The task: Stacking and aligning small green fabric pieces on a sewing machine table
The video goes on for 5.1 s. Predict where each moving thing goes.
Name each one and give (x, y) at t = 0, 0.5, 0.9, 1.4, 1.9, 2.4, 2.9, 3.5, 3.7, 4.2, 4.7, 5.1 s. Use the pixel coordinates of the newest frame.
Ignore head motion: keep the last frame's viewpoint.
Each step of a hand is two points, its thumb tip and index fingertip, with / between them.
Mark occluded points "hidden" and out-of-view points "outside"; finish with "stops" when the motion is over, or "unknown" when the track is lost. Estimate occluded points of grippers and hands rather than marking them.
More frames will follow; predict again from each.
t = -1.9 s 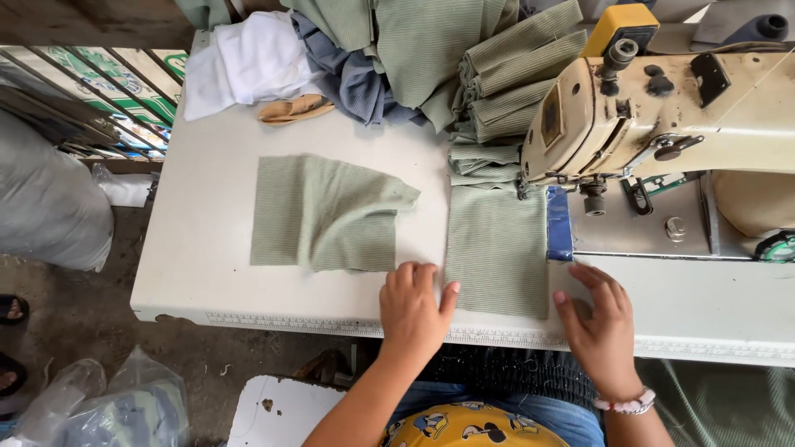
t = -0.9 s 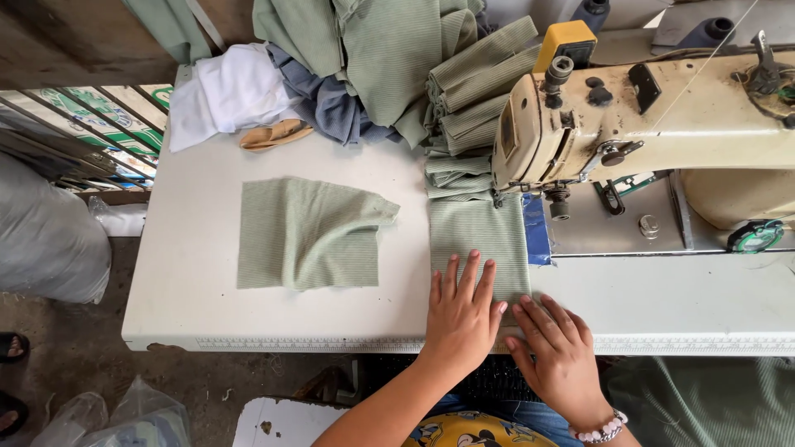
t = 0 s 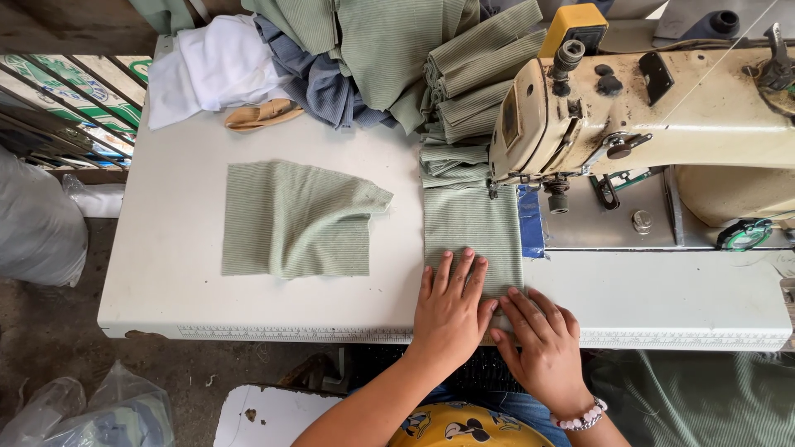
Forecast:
green ribbed fabric piece: (472, 248) (471, 248) (473, 241) (473, 226) (474, 205) (464, 186) (447, 189) stops
green ribbed fabric piece: (299, 220) (299, 220) (299, 220) (299, 220) (299, 220) (299, 220) (298, 221) outside (489, 343) (499, 275) (497, 287) (495, 290)
left hand: (495, 301)/(483, 259) (495, 298)/(484, 258) (492, 287)/(482, 247) (486, 259)/(480, 223) (482, 229)/(478, 193) (476, 196)/(474, 166) (364, 264)/(348, 252) outside (446, 285)/(438, 286) (440, 265)/(448, 260) (427, 320)/(446, 312) (428, 326)/(445, 318)
right hand: (494, 330)/(502, 301) (495, 324)/(502, 298) (492, 317)/(502, 284) (489, 293)/(504, 261) (487, 261)/(503, 233) (480, 237)/(501, 206) (486, 239)/(501, 209) (562, 445)/(560, 419) (570, 287)/(570, 277) (564, 285)/(570, 277) (571, 321)/(551, 319) (571, 323)/(551, 322)

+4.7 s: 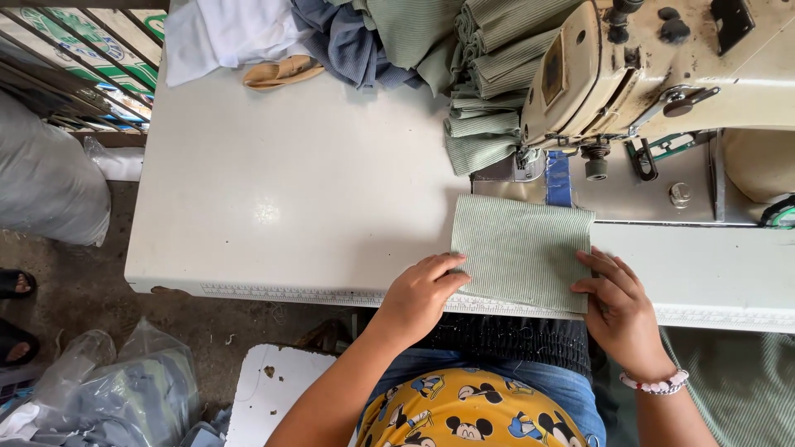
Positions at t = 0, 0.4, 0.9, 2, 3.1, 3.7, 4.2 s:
green ribbed fabric piece: (522, 253) (520, 256) (521, 257) (504, 249) (502, 221) (505, 210) (504, 210)
left hand: (446, 285)/(466, 277) (447, 291)/(465, 283) (486, 289)/(496, 268) (505, 252)/(479, 244) (518, 210)/(512, 168) (519, 200)/(512, 156) (520, 200)/(512, 156)
right hand: (595, 291)/(575, 288) (596, 293)/(574, 291) (574, 283)/(563, 268) (519, 244)/(535, 212) (531, 211)/(541, 173) (535, 201)/(545, 165) (534, 202)/(547, 166)

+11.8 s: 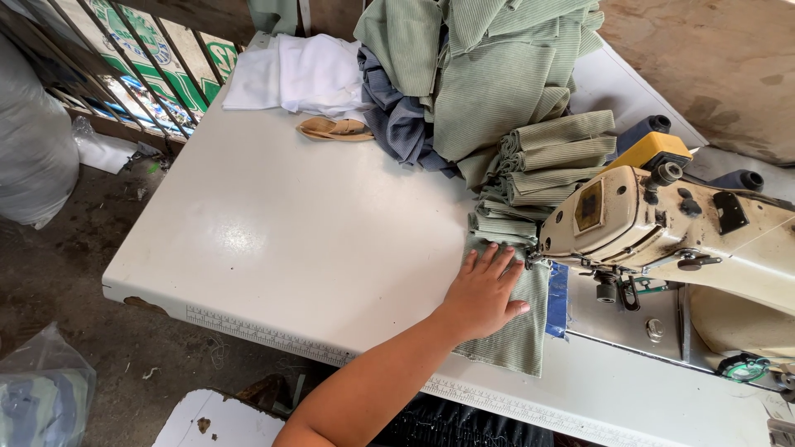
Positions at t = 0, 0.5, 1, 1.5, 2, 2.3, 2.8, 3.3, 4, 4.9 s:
green ribbed fabric piece: (507, 310) (507, 310) (507, 310) (507, 310) (504, 311) (500, 309) (504, 254) (501, 232) (504, 225) (506, 223)
left hand: (527, 305)/(519, 265) (528, 306)/(519, 266) (526, 297)/(526, 264) (461, 336)/(469, 324) (510, 368)/(516, 344) (508, 343)/(511, 309) (513, 273)/(514, 244) (511, 256)/(514, 231) (510, 260)/(520, 247) (507, 262)/(522, 252)

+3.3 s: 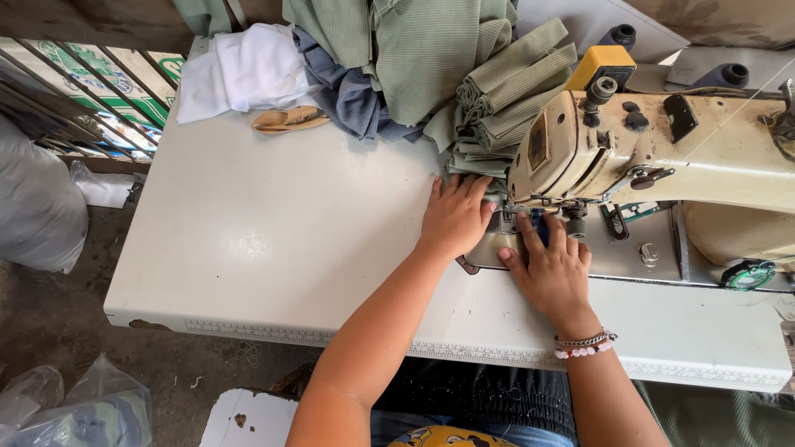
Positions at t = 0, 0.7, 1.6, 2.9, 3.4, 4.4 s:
green ribbed fabric piece: (478, 183) (479, 175) (480, 173) (471, 187) (442, 184) (319, 302)
chain of sewn green fabric pieces: (482, 156) (482, 156) (482, 156) (482, 156) (482, 156) (445, 187)
black thread snips: (614, 221) hidden (621, 215) (495, 216) (608, 269) (596, 265)
left hand: (490, 205)/(488, 179) (489, 209)/(498, 194) (486, 211)/(500, 199) (458, 239)/(448, 229) (394, 175)/(401, 151) (297, 309)/(285, 315)
right hand: (500, 250)/(521, 215) (585, 218)/(601, 220) (624, 210)/(632, 210) (491, 238)/(505, 239) (589, 271)/(612, 256) (579, 282)/(605, 250)

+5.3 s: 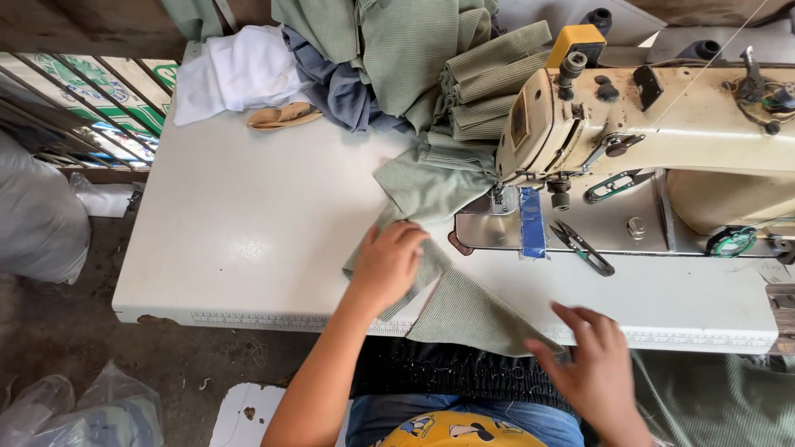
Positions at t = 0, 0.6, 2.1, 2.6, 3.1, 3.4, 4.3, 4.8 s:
green ribbed fabric piece: (391, 273) (398, 349) (400, 263) stops
green ribbed fabric piece: (470, 317) (515, 354) (505, 263) stops
small black pouch: hidden hidden hidden hidden (525, 362) (514, 305) (434, 224) (428, 220)
left hand: (420, 253)/(431, 237) (398, 302)/(387, 296) (442, 267)/(430, 245) (441, 269)/(432, 246) (509, 375)/(515, 351) (518, 323)/(512, 312) (439, 188)/(440, 178) (448, 181)/(440, 179)
right hand: (538, 343)/(555, 318) (577, 324)/(565, 313) unknown

